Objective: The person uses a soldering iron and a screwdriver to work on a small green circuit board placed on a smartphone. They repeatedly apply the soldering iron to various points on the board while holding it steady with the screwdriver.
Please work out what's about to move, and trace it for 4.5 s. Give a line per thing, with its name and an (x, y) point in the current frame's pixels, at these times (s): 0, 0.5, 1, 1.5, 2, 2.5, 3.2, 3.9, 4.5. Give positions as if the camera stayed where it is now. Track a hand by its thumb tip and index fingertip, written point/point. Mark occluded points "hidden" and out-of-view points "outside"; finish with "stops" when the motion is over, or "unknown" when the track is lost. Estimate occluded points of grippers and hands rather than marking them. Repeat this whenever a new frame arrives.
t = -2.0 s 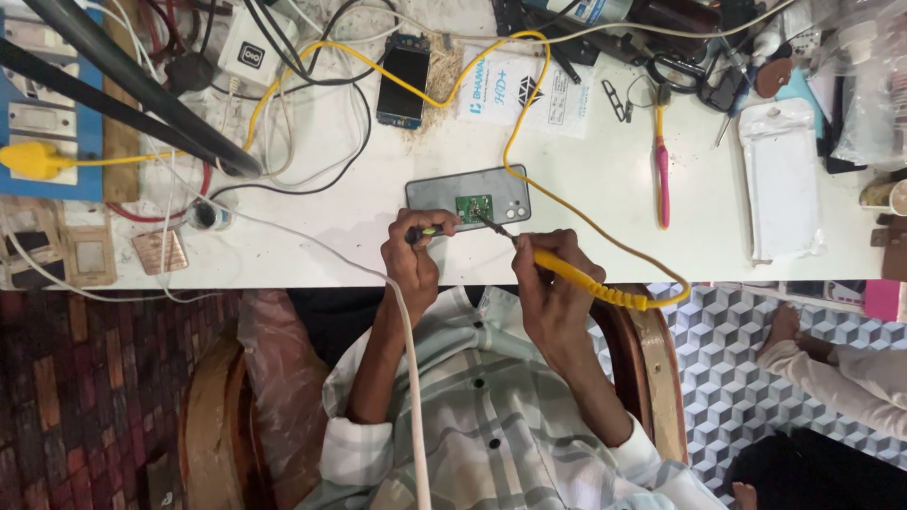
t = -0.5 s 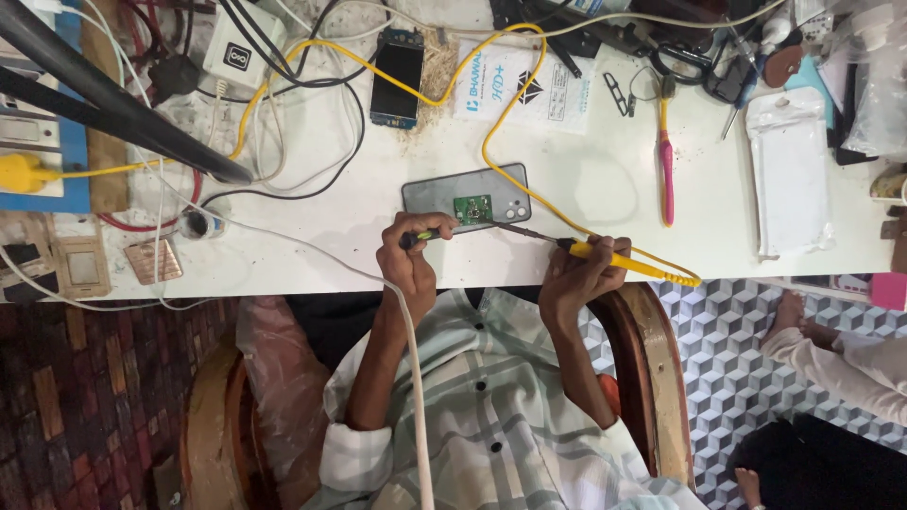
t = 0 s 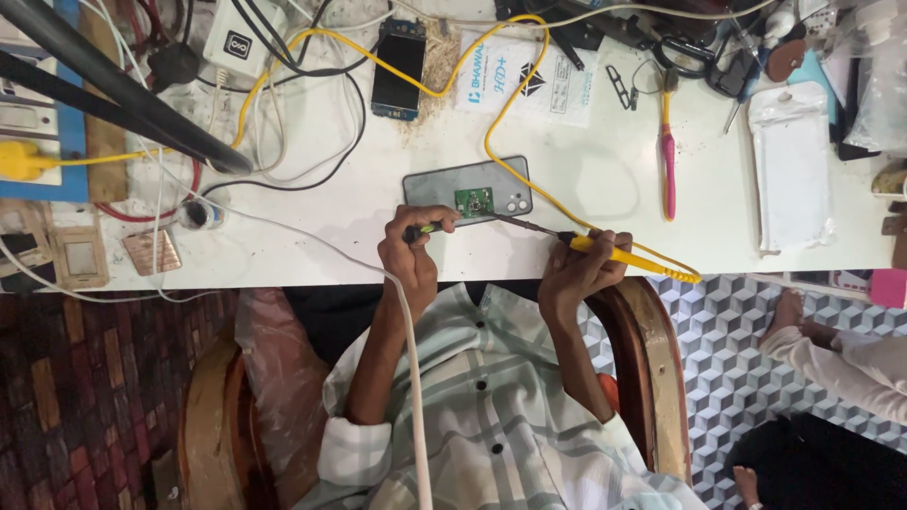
yellow soldering iron: (582, 244) (577, 246) (561, 241) (546, 280) (559, 250) (571, 228) (623, 241) (652, 245) (635, 242)
black and yellow-green screwdriver: (427, 229) (424, 229) (422, 232) (420, 227) (414, 224) (393, 223) (367, 171) stops
left hand: (418, 223)/(426, 213) (416, 221)/(424, 211) (412, 233)/(423, 216) (408, 228)/(423, 210) (404, 233)/(414, 213) (380, 251)/(406, 230) (454, 233)/(455, 184) (483, 233)/(441, 194) (456, 223)/(447, 177)
right hand: (612, 231)/(596, 243) (602, 234)/(591, 244) (545, 229)/(556, 213) (543, 259)/(553, 255) (545, 229)/(555, 218) (546, 206)/(551, 219) (657, 235)/(632, 239) (695, 241)/(667, 250) (678, 241)/(648, 242)

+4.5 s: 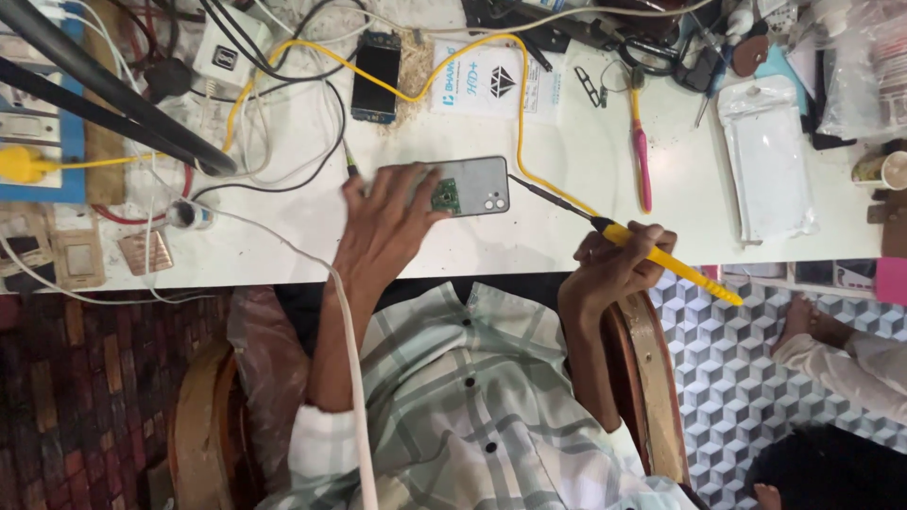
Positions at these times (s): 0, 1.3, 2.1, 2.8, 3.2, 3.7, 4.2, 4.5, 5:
yellow soldering iron: (618, 234) (570, 234) (564, 226) (561, 227) (560, 227) (572, 231) stops
black and yellow-green screwdriver: (351, 167) (391, 200) (409, 198) stops
left hand: (442, 220)/(432, 175) (383, 201)/(379, 187) (406, 202)/(401, 176) (415, 203)/(411, 176) (418, 201)/(415, 173) (417, 200)/(399, 159) stops
right hand: (659, 230)/(632, 233) (601, 219)/(575, 229) (593, 212)/(570, 226) (588, 216)/(569, 225) (589, 212)/(569, 223) (603, 216)/(585, 226) (569, 224)/(596, 211) (586, 218)/(576, 231) (585, 218)/(574, 228)

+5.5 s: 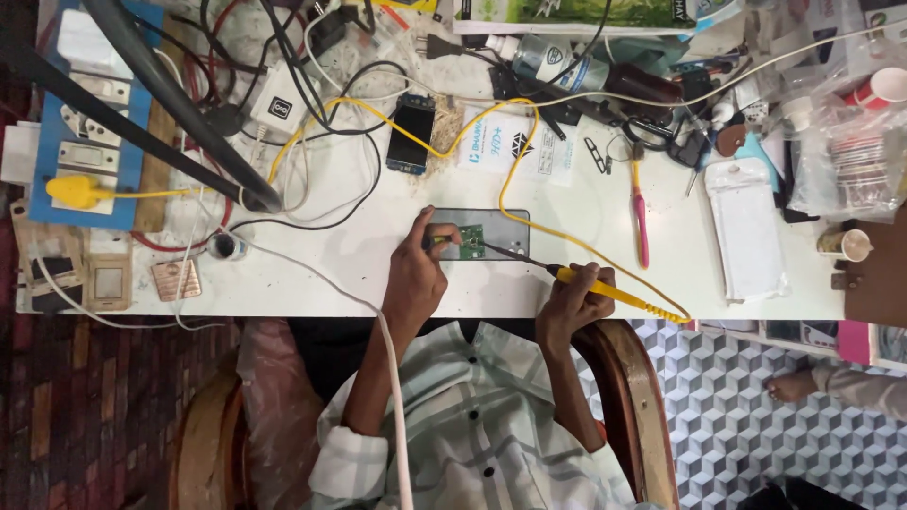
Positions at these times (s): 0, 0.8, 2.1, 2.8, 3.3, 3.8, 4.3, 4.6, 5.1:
yellow soldering iron: (567, 275) (575, 282) (566, 279) (552, 243) (553, 255) (537, 263) (572, 270) (584, 282) (577, 286)
left hand: (435, 253)/(434, 207) (434, 246)/(423, 206) (437, 249)/(424, 203) (432, 254)/(420, 204) (431, 250)/(415, 203) (430, 246)/(412, 200) (435, 250)/(418, 203) (430, 243)/(410, 200) (430, 237)/(406, 198)
right hand: (597, 265)/(578, 279) (603, 274)/(582, 280) (588, 269)/(572, 277) (523, 224)/(530, 233) (529, 245)/(542, 248) (511, 259)/(522, 254) (582, 265)/(583, 270) (607, 278)/(591, 281) (594, 288)/(588, 284)

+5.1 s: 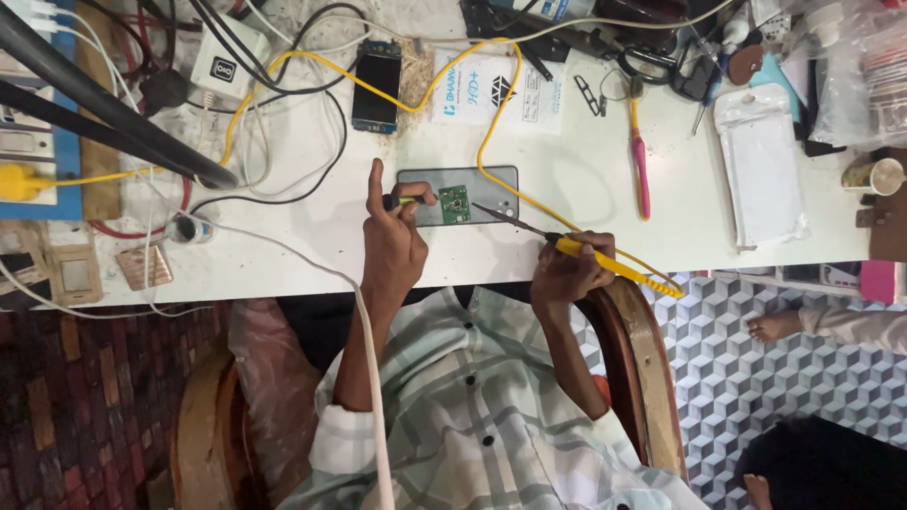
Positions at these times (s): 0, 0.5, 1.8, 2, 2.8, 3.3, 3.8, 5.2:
right hand: (590, 248)/(584, 244) (583, 239)/(575, 241) (585, 242)/(571, 244) (589, 243)/(577, 244) (586, 242)/(571, 244) (586, 242)/(571, 244) (592, 236)/(576, 244) (597, 227)/(579, 233)

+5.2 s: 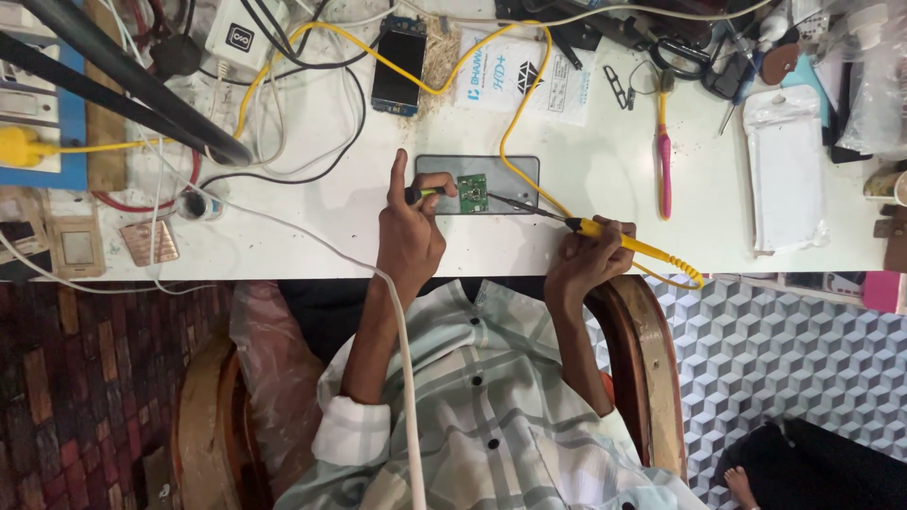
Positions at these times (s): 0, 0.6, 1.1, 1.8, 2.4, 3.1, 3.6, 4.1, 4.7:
yellow soldering iron: (592, 229) (592, 229) (593, 229) (592, 229) (593, 232) (586, 235) (575, 235) (566, 235) (595, 236)
right hand: (616, 223)/(598, 228) (617, 223)/(597, 229) (618, 223)/(595, 229) (620, 223)/(599, 231) (619, 227)/(598, 232) (613, 229)/(595, 231) (596, 225)/(586, 235) (565, 211)/(568, 237) (620, 232)/(607, 223)

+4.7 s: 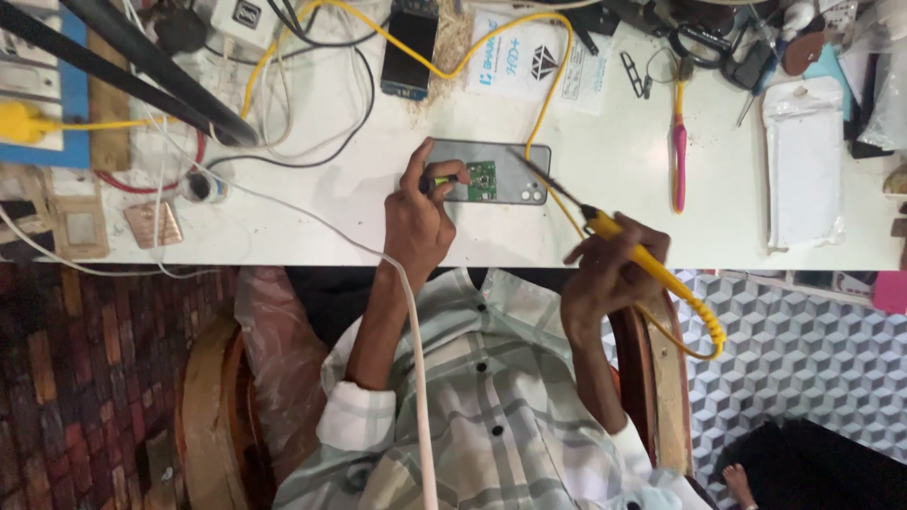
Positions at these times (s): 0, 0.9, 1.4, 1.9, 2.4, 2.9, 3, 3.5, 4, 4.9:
yellow soldering iron: (611, 231) (613, 230) (614, 221) (617, 220) (619, 220) (621, 222) (641, 223) outside outside outside
black and yellow-green screwdriver: (441, 180) (442, 184) (452, 204) (433, 207) (412, 132) (451, 211) (458, 209) (573, 216) (652, 144) (660, 205)
left hand: (437, 189)/(428, 139) (441, 181)/(438, 168) (454, 191)/(448, 190) (435, 199)/(439, 187) (421, 187)/(441, 166) (443, 203)/(463, 199) (446, 210)/(470, 198) (544, 218)/(570, 197) (680, 141)/(666, 146) (687, 215)/(697, 202)
right hand: (637, 228)/(623, 219) (633, 219)/(613, 228) (637, 210)/(613, 220) (637, 210)/(617, 215) (636, 214)/(618, 218) (648, 224)/(623, 215) (669, 233)/(646, 219) outside outside outside

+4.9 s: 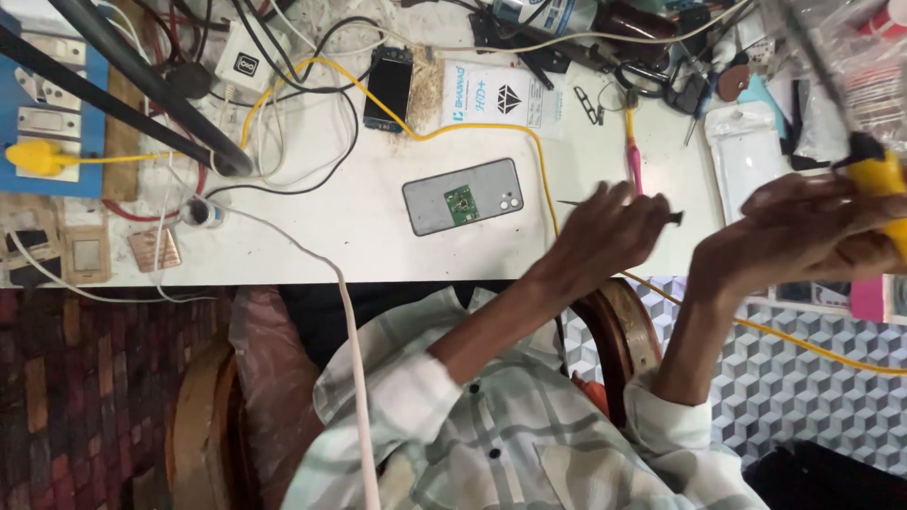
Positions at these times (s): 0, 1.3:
yellow soldering iron: (877, 173) (564, 211)
black and yellow-green screwdriver: (624, 210) (431, 208)
left hand: (649, 217)/(656, 205) (434, 204)/(446, 195)
right hand: (884, 204)/(868, 185) (586, 204)/(571, 207)

